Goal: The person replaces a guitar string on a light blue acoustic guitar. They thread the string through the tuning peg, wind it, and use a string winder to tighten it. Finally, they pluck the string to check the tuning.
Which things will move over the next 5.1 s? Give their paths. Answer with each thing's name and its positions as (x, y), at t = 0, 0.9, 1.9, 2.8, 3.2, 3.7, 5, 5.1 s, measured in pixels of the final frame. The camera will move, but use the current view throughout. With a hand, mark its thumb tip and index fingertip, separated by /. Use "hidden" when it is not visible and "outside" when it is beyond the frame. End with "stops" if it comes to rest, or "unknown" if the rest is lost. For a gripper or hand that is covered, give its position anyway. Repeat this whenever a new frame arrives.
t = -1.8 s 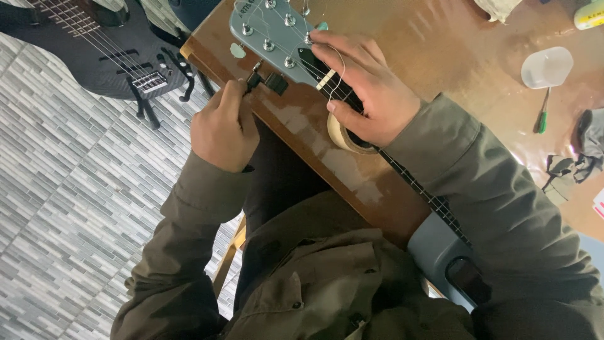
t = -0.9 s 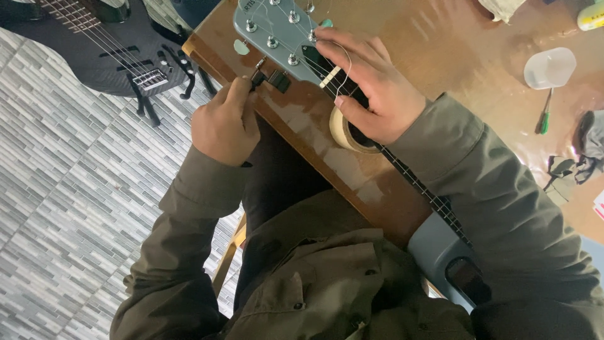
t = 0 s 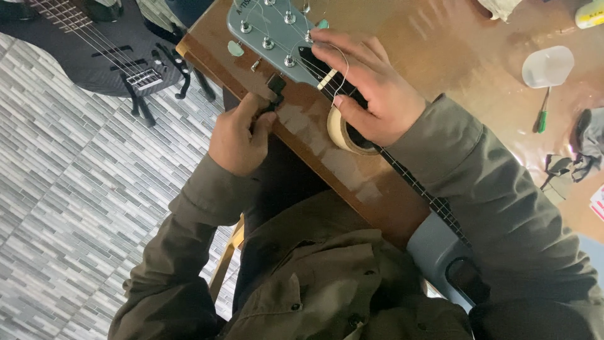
black string winder with cutter: (270, 100) (262, 104) outside outside outside outside outside outside
thin metal guitar string: (345, 60) (347, 62) (342, 14) stops
left hand: (268, 115)/(268, 111) (257, 126)/(262, 114) (443, 168)/(444, 137) (550, 174)/(535, 158) (572, 171)/(567, 158) (530, 218)/(543, 178) (523, 181)/(527, 170) (527, 183)/(532, 165)
right hand: (341, 92)/(316, 51) (340, 90)/(319, 46) outside outside outside outside (555, 183)/(559, 167) (554, 156)/(558, 143)

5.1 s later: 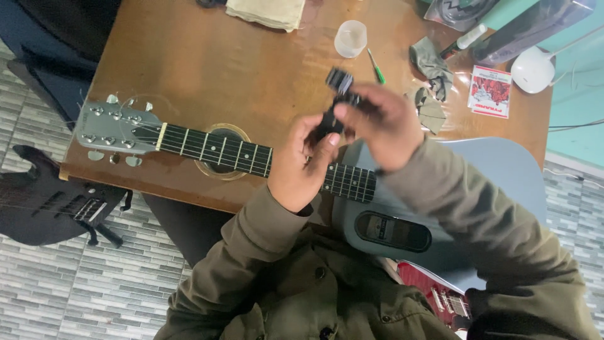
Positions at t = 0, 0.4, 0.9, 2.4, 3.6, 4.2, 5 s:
black string winder with cutter: (337, 106) (314, 41) (319, 53) (282, 64) stops
thin metal guitar string: (151, 93) (151, 93) (151, 93) (114, 122) (102, 123) (99, 124) (112, 123)
left hand: (332, 136)/(331, 121) (309, 166)/(306, 148) (303, 175)/(302, 165) (104, 128)/(113, 127) (97, 136)/(95, 129) (100, 134)/(103, 134) (118, 134)/(112, 127)
right hand: (335, 108)/(342, 96) (306, 29)/(316, 26) (322, 42)/(329, 22) (151, 120)/(146, 123) (112, 117)/(106, 123) (117, 125)/(98, 126) (114, 110)/(116, 120)

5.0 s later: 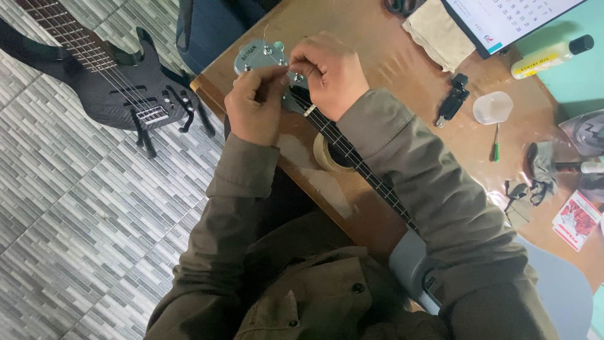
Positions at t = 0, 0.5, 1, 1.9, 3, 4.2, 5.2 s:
thin metal guitar string: (288, 69) (286, 72) (287, 67) (270, 41) (254, 52) (250, 57) (261, 59)
left hand: (283, 80)/(285, 72) (282, 83)/(281, 79) (278, 75)/(283, 69) (221, 43)/(251, 71) (232, 46)/(244, 56) (263, 66)/(260, 64) (261, 82)/(259, 63)
right hand: (300, 60)/(297, 70) (306, 67)/(296, 74) (292, 60)/(292, 68) (283, 44)/(274, 42) (263, 54)/(261, 58) (251, 70)/(262, 68) (274, 94)/(271, 91)

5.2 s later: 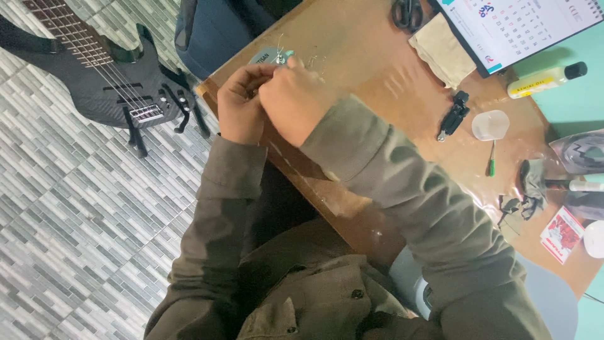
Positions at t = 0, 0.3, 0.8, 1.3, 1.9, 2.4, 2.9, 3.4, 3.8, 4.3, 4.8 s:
left hand: (274, 91)/(275, 72) (271, 69)/(271, 69) (264, 66)/(263, 71) (270, 70)/(259, 65) (262, 65)/(265, 76) (266, 67)/(267, 68) (267, 73)/(266, 67) (270, 81)/(275, 73) (273, 85)/(277, 80) (271, 82)/(271, 77) (270, 77)/(271, 77)
right hand: (285, 103)/(281, 99) (283, 66)/(289, 72) (286, 57)/(286, 63) (283, 85)/(277, 77) (303, 61)/(290, 67) (290, 79)/(283, 75) (278, 79)/(271, 68) (276, 74)/(275, 77) (280, 66)/(279, 74) (283, 68)/(278, 73) (280, 77)/(275, 71)

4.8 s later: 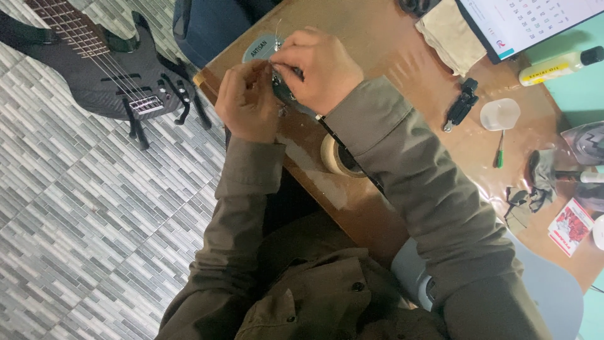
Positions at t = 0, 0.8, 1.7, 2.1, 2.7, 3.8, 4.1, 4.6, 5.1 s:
left hand: (265, 66)/(265, 66) (257, 85)/(262, 72) (267, 68)/(262, 69) (273, 65)/(271, 67) (271, 63)/(274, 60) (264, 67)/(261, 67) (232, 55)/(238, 49) (252, 50)/(251, 46) (360, 115)/(370, 100)
right hand: (275, 66)/(271, 59) (274, 70)/(271, 70) (269, 64)/(275, 67) (275, 59)/(281, 61) (280, 48)/(286, 54) (272, 75)/(271, 67) (315, 18)/(297, 11) (310, 28)/(292, 1) (354, 132)/(366, 129)

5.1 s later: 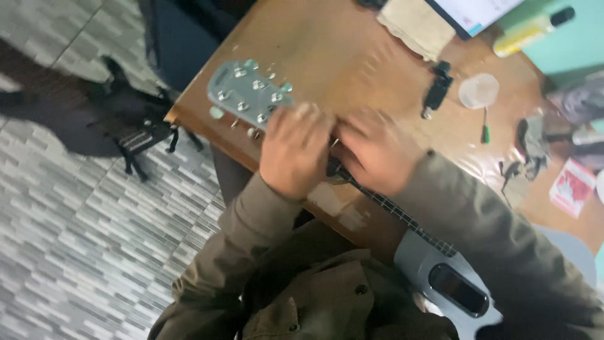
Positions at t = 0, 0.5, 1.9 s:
left hand: (327, 129)/(333, 114) (390, 186)/(386, 141) (436, 271)/(425, 257)
right hand: (325, 146)/(336, 140) (466, 254)/(489, 233) (447, 273)/(445, 257)

